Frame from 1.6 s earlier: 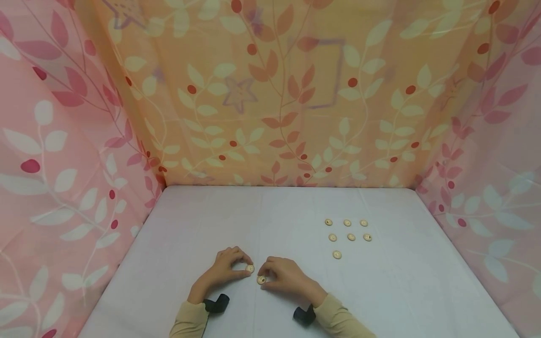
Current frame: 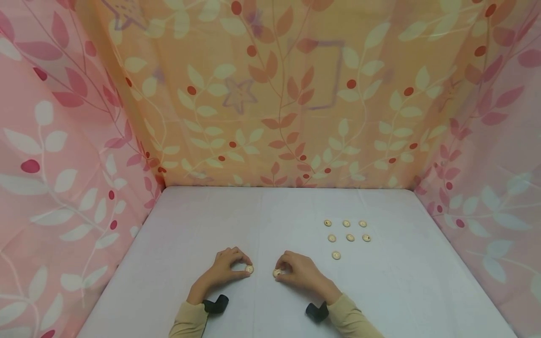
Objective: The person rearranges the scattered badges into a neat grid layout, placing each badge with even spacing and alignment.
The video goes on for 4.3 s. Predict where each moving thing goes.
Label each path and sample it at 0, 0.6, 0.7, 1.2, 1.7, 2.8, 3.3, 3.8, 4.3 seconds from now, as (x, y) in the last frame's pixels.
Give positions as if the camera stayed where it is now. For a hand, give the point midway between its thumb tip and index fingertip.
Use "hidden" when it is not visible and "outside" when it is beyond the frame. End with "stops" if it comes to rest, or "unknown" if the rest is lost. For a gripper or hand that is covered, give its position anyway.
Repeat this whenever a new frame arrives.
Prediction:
round cream badge with dark mark: (277, 273) (296, 265) (300, 263) (319, 257) (337, 254) (367, 253) (372, 252) stops
round cream badge: (249, 269) (250, 269) (250, 269) (250, 269) (249, 269) (250, 269) (250, 267) (263, 262) (283, 259)
left hand: (248, 271) (248, 271) (248, 272) (248, 272) (248, 272) (249, 272) (250, 269) (262, 263) (283, 262)
right hand: (275, 276) (295, 266) (299, 264) (320, 258) (338, 255) (368, 253) (373, 254) stops

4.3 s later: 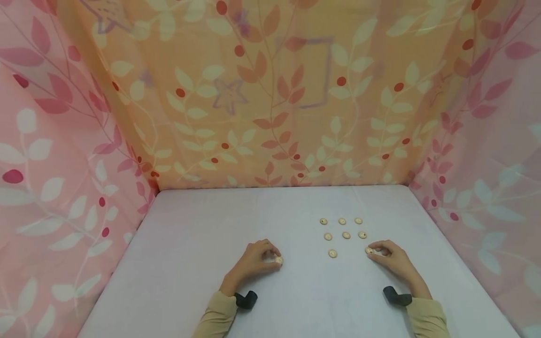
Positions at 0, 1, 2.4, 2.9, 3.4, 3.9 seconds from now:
round cream badge: (279, 260) (315, 255) (350, 251) stops
left hand: (279, 262) (317, 259) (353, 253) (354, 253) (354, 252) (348, 246)

